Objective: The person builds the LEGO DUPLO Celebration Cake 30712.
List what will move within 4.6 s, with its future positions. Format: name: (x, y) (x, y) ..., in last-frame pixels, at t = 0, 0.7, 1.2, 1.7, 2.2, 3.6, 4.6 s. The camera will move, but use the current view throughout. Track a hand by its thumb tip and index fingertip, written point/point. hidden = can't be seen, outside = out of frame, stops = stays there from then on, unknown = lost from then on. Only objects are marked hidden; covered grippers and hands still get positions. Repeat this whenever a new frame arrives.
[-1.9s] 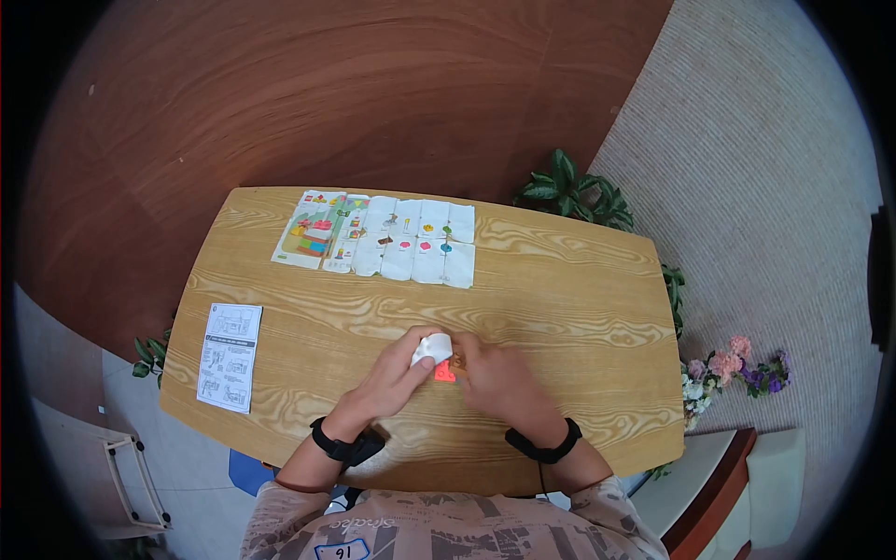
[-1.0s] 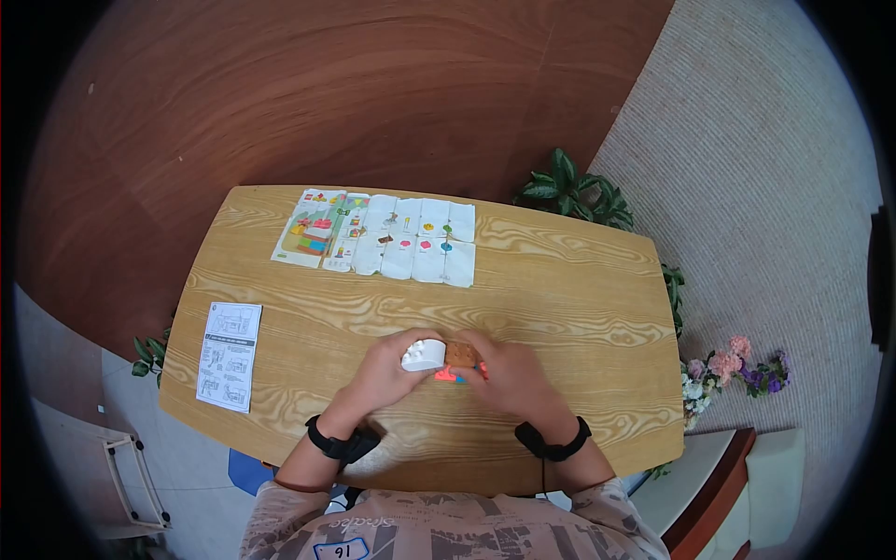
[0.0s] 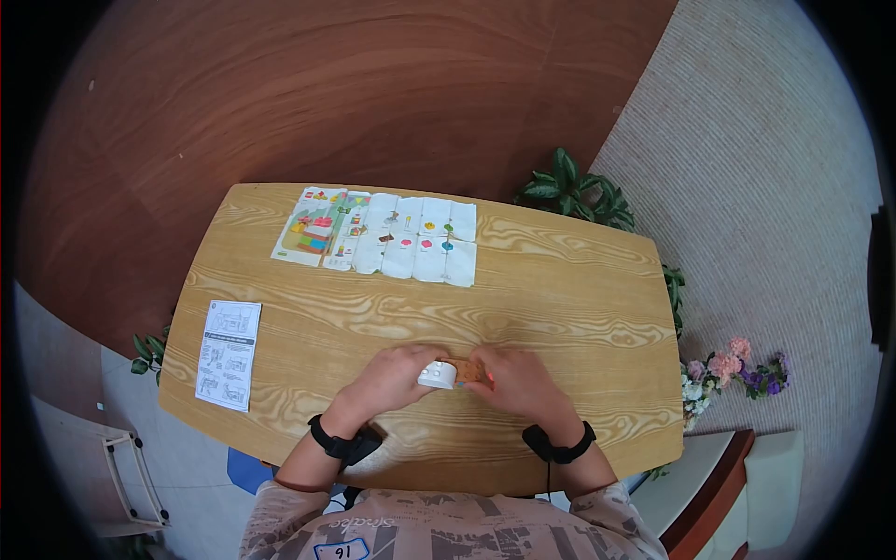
white curved DUPLO brick: (437, 374) (436, 372) (449, 370) (457, 372) (454, 371) (440, 368) (447, 371)
brown DUPLO plate: (466, 370) (472, 373) (458, 374) (442, 375) (426, 375) hidden (426, 373)
coral flower DUPLO piece: (490, 377) (490, 377) (490, 377) (490, 377) hidden hidden (450, 374)
left hand: (440, 380)/(446, 357) (442, 380)/(445, 354) (460, 392)/(447, 362) (455, 388)/(455, 361) (450, 389)/(452, 363) (441, 381)/(437, 369) (450, 388)/(451, 363)
right hand: (466, 386)/(476, 363) (468, 389)/(478, 366) (465, 390)/(469, 357) (476, 387)/(475, 359) (472, 385)/(470, 358) (428, 377)/(447, 360) (451, 389)/(449, 357)

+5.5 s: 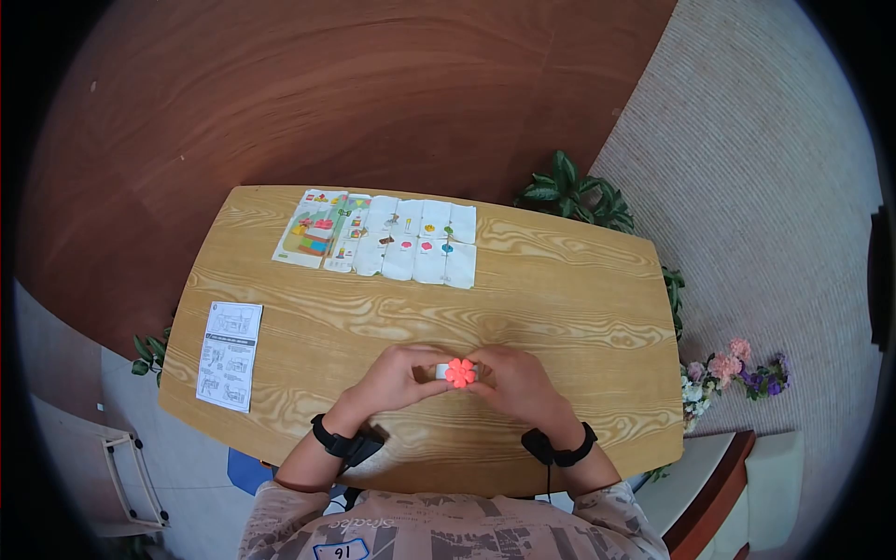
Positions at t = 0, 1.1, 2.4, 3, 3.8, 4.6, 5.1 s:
yellow-topped DUPLO candle: hidden (492, 373) (460, 362) (465, 362) stops
right hand: (466, 389)/(469, 364) (499, 383)/(496, 365) (456, 370)/(459, 350) (460, 370)/(462, 355) (457, 379)/(460, 351) (465, 384)/(466, 359) (467, 388)/(468, 360)

